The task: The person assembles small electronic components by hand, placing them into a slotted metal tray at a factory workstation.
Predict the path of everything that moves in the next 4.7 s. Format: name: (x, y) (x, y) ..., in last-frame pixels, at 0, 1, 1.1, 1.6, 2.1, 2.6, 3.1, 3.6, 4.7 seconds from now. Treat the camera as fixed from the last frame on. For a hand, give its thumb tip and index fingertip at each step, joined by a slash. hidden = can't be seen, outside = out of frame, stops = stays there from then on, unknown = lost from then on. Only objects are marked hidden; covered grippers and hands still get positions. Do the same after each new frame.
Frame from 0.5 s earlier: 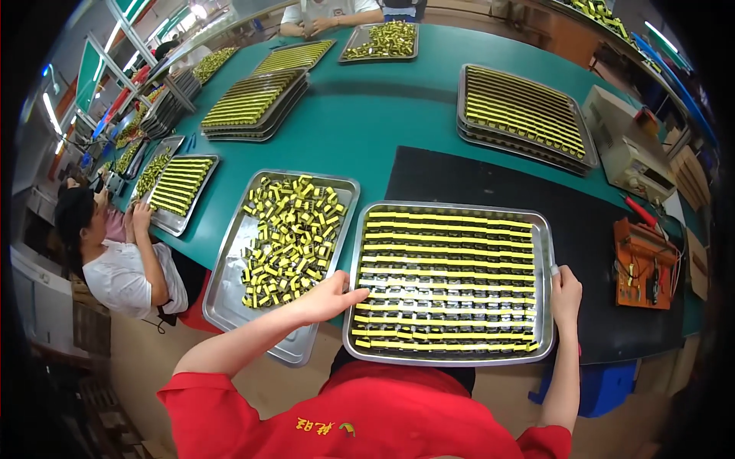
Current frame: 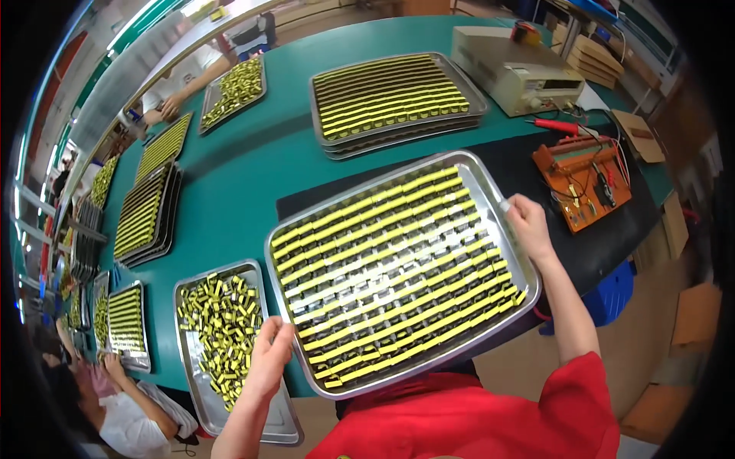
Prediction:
metal tray with neat rows of yellow-and-black components: (400, 275) (388, 104) (390, 102) (401, 98) (383, 89) stops
left hand: (289, 325)/(294, 328) (289, 94)/(300, 110) (295, 96)/(302, 109) (319, 110)/(313, 113) (221, 287)/(220, 271) (189, 394)/(184, 389) (211, 396)/(205, 391) (218, 394)/(213, 389) (224, 407)/(209, 401)
right hand: (505, 205)/(505, 214) (455, 63)/(462, 70) (455, 62)/(463, 69) (481, 77)/(484, 75) (480, 104)/(473, 94) (468, 100)/(467, 87) (485, 98)/(482, 92) (487, 97)/(480, 89) (503, 140)/(494, 128)

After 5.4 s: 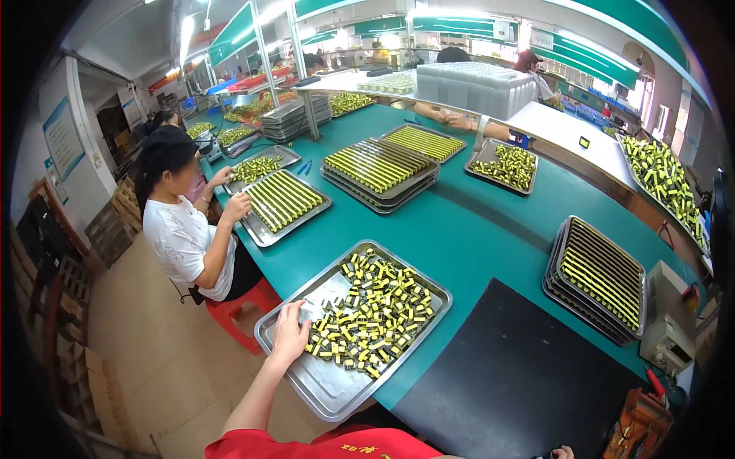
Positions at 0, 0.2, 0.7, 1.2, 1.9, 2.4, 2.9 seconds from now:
left hand: (307, 322)/(301, 305) (313, 323)/(314, 314) (317, 326)/(318, 321) stops
right hand: (539, 458)/(556, 450) (546, 453)/(556, 450) (552, 458)/outside (562, 450)/(566, 457) stops

